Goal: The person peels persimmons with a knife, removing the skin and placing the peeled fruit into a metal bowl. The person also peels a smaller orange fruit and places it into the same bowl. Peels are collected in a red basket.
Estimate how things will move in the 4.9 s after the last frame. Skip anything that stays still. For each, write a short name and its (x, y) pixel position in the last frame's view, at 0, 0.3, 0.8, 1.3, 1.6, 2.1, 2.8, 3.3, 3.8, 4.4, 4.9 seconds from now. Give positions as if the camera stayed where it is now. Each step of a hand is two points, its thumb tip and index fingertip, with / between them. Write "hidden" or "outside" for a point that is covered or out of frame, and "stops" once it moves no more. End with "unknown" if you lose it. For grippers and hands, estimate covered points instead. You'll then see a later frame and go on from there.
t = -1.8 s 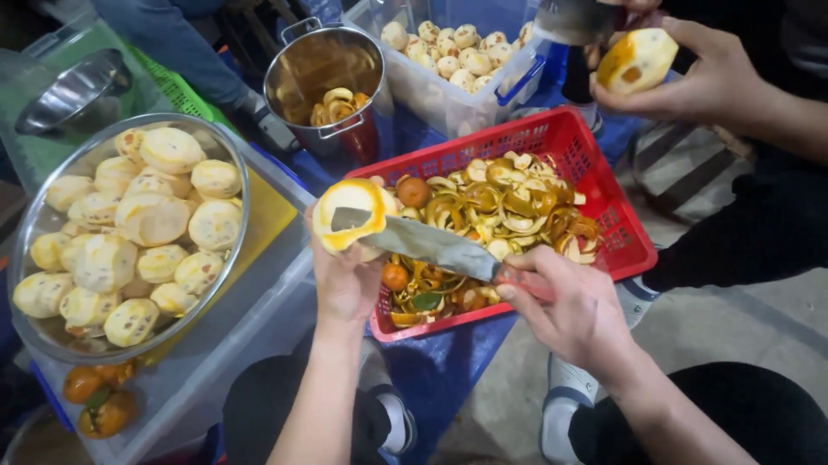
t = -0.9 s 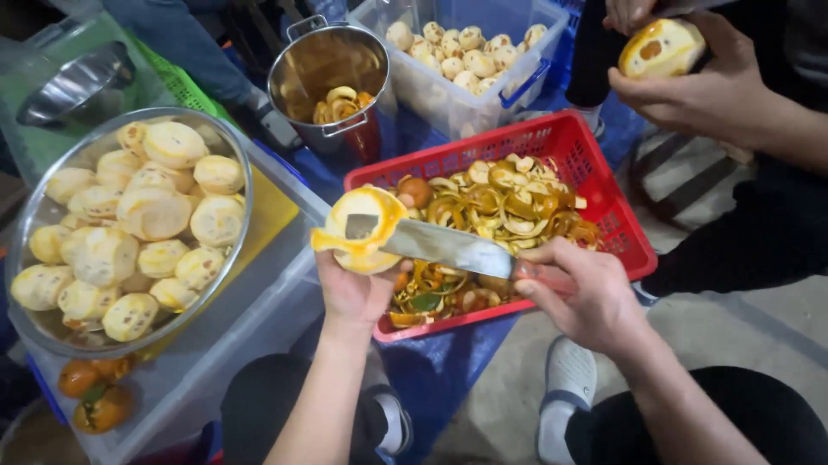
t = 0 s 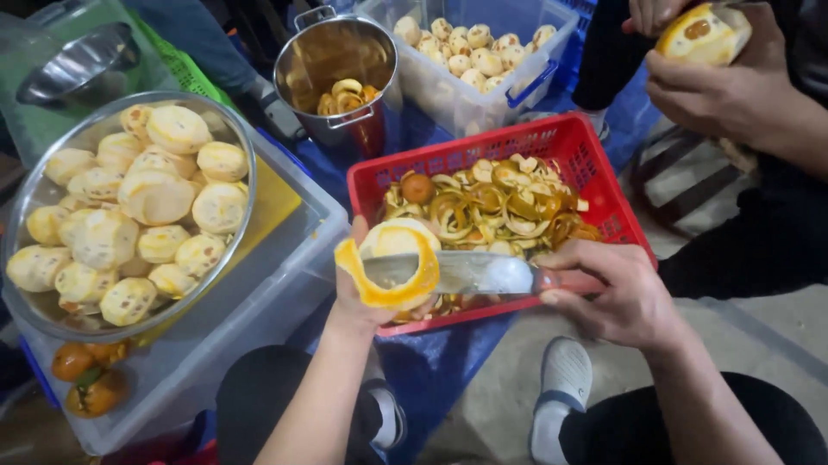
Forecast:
red-handled knife: (489, 274) (489, 279) (493, 300) (478, 303) (459, 303) hidden hidden (471, 207) (433, 243) (426, 236) (444, 217)
pale, mostly peeled fruit: (399, 261) (404, 272) (418, 303) (427, 301) (437, 299) (431, 249) (402, 228) (392, 213) (377, 215) (381, 215) (398, 226)
left hand: (355, 221)/(435, 227) (367, 224)/(444, 258) (417, 239)/(454, 278) (441, 248)/(459, 276) (461, 236)/(482, 270) (401, 219)/(438, 233) (363, 212)/(398, 204) (410, 228)/(372, 189) (393, 235)/(344, 207) (394, 235)/(342, 211) (398, 240)/(364, 200)
right hand: (535, 296)/(540, 271) (538, 302)/(540, 270) (548, 317)/(543, 288) (535, 314)/(534, 289) (519, 308)/(517, 286) (517, 246)/(532, 269) (516, 244)/(501, 234) (522, 267)/(513, 259) (489, 295)/(491, 290) (486, 289)/(484, 275) (500, 267)/(496, 256)

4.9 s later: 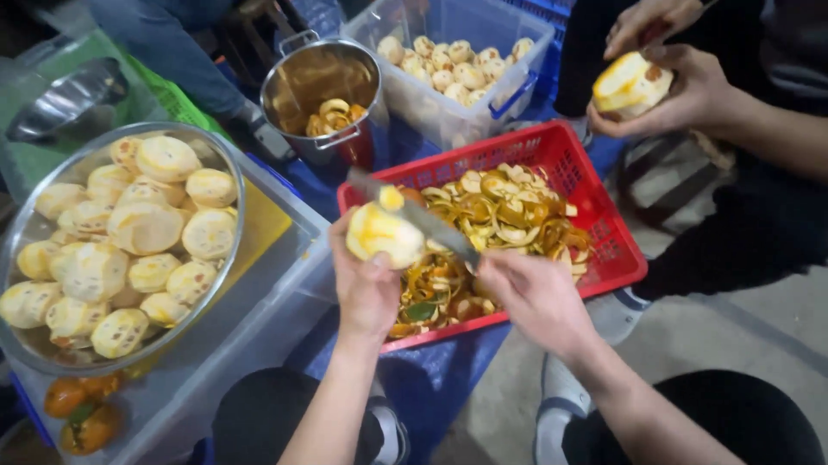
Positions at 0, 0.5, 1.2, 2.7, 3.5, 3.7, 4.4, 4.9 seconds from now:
red-handled knife: (430, 226) (450, 255) (448, 251) (471, 258) (424, 256) (427, 259) (420, 252) (440, 198)
pale, mostly peeled fruit: (384, 236) (368, 226) (361, 220) (352, 234) (328, 241) (333, 237) (343, 238) (373, 252)
left hand: (384, 250)/(350, 213) (396, 246)/(345, 195) (395, 248)/(336, 198) (358, 257)/(325, 211) (342, 265)/(311, 206) (350, 262)/(312, 203) (362, 268)/(312, 197) (357, 273)/(342, 205)
right hand: (485, 271)/(481, 261) (516, 280)/(509, 266) (503, 285)/(503, 265) (498, 270)/(493, 299) (481, 302)/(476, 271) (481, 308)/(480, 276) (471, 304)/(475, 276) (487, 260)/(489, 242)

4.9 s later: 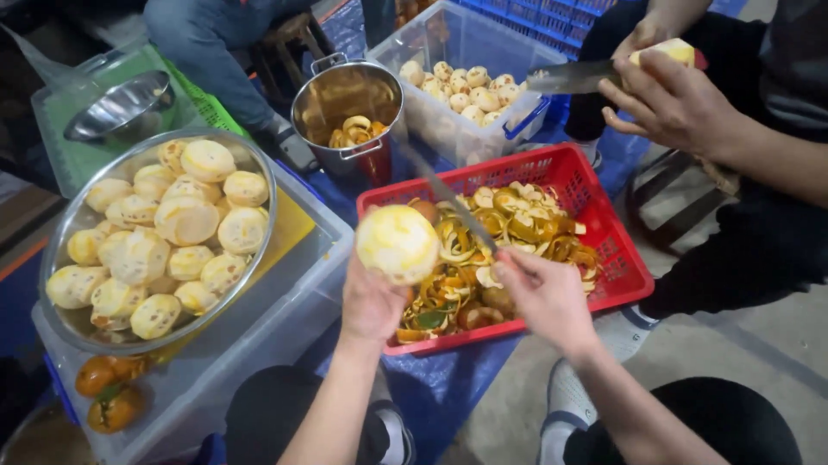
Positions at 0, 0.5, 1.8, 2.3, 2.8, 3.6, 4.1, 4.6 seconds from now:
red-handled knife: (455, 207) (450, 282) (508, 260) (487, 202) (474, 212) (496, 216) (454, 227) (450, 225)
pale, mostly peeled fruit: (397, 243) (173, 246) hidden (175, 154) stops
small orange fruit: (399, 292) (399, 292) hidden (411, 234) (407, 192) (417, 176) (412, 176) (440, 183)
left hand: (377, 269)/(364, 209) (226, 219)/(175, 214) (386, 278)/(390, 269) (422, 255)/(407, 235) (368, 177)/(392, 177) (382, 173)/(390, 165) (373, 177)/(384, 173) (394, 184)/(402, 183)
right hand: (498, 267)/(500, 251) (501, 310)/(500, 300) (553, 291)/(546, 276) (537, 247)/(531, 220) (530, 259)/(523, 255) (539, 249)/(523, 265) (512, 269)/(516, 270) (499, 270)/(512, 271)

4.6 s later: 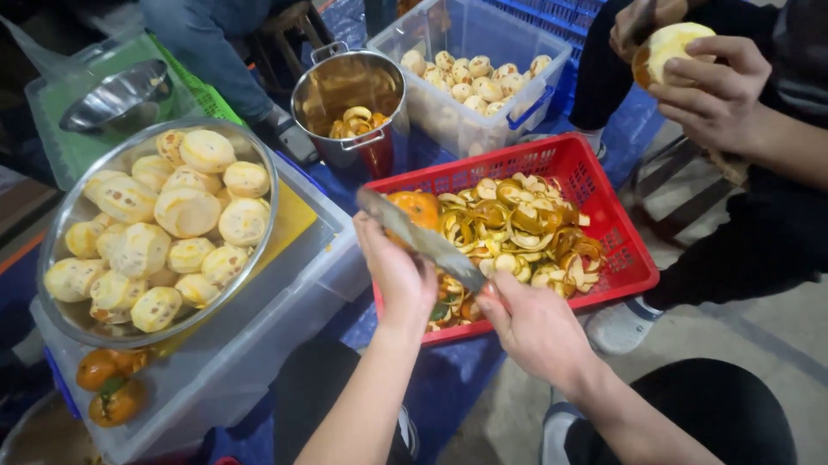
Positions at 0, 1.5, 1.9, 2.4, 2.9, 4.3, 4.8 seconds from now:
red-handled knife: (431, 248) (432, 247) (430, 241) (457, 215) (433, 220) hidden hidden
small orange fruit: (411, 218) (409, 229) (410, 226) (435, 224) (418, 232) (422, 208) (437, 214)
left hand: (370, 208)/(379, 206) (373, 203)/(398, 200) (376, 203)/(400, 193) (421, 188)/(436, 186) (394, 205)/(403, 199) (410, 217)/(416, 188) (471, 237)/(407, 195)
right hand: (481, 298)/(496, 297) (483, 294)/(502, 290) (477, 292)/(502, 289) (504, 264)/(528, 268) (469, 265)/(471, 207) (527, 232)/(509, 190) (533, 235)/(497, 202)

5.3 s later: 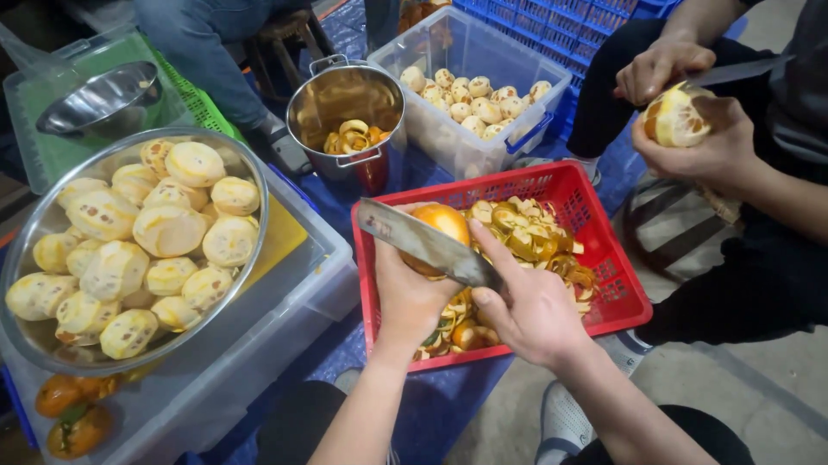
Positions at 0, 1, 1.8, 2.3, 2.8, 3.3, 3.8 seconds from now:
red-handled knife: (437, 249) (439, 259) (466, 262) (431, 252) (454, 265) (461, 271) (461, 259)
small orange fruit: (436, 238) (454, 260) (450, 262) (460, 249) (436, 243) (446, 248) (445, 245)
left hand: (482, 266)/(420, 208) (470, 296)/(442, 211) (471, 312)/(462, 219) (485, 288)/(447, 207) (473, 285)/(435, 207) (476, 288)/(447, 208) (473, 285)/(445, 210)
right hand: (477, 291)/(474, 224) (487, 290)/(487, 216) (512, 294)/(494, 227) (486, 291)/(483, 222) (498, 299)/(487, 228) (501, 303)/(491, 237) (506, 295)/(495, 233)

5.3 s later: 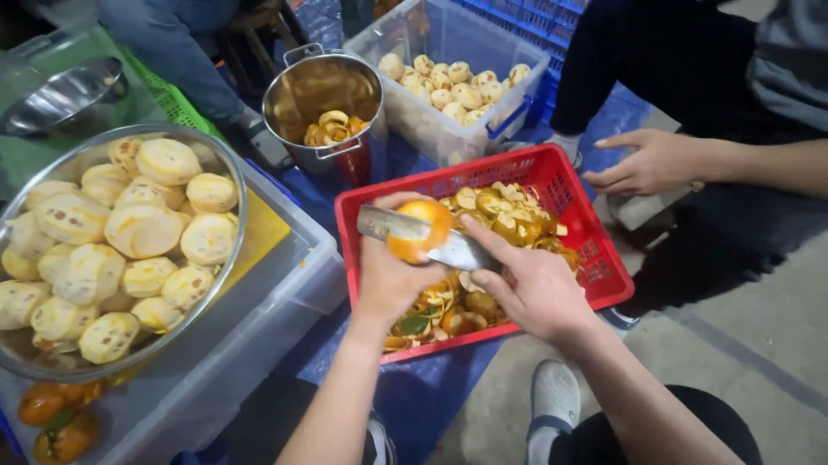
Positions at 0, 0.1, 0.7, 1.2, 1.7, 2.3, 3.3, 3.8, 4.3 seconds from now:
red-handled knife: (440, 243) (429, 240) (437, 245) (424, 240) (456, 255) (446, 237) (461, 272) (420, 249) (437, 258)
small orange fruit: (419, 230) (423, 235) (439, 248) (430, 241) (422, 246) (447, 248) (420, 270) (413, 252) (423, 263)
left hand: (453, 264)/(417, 194) (458, 264)/(420, 192) (461, 286)/(442, 208) (471, 273)/(437, 202) (459, 285)/(436, 203) (474, 296)/(444, 217) (450, 319)/(436, 221) (455, 274)/(414, 201) (455, 288)/(428, 214)
right hand: (475, 276)/(463, 221) (475, 275)/(461, 219) (492, 279)/(472, 219) (474, 283)/(462, 226) (497, 281)/(477, 222) (499, 280)/(480, 229) (493, 296)/(472, 242) (467, 292)/(457, 238) (481, 292)/(463, 237)

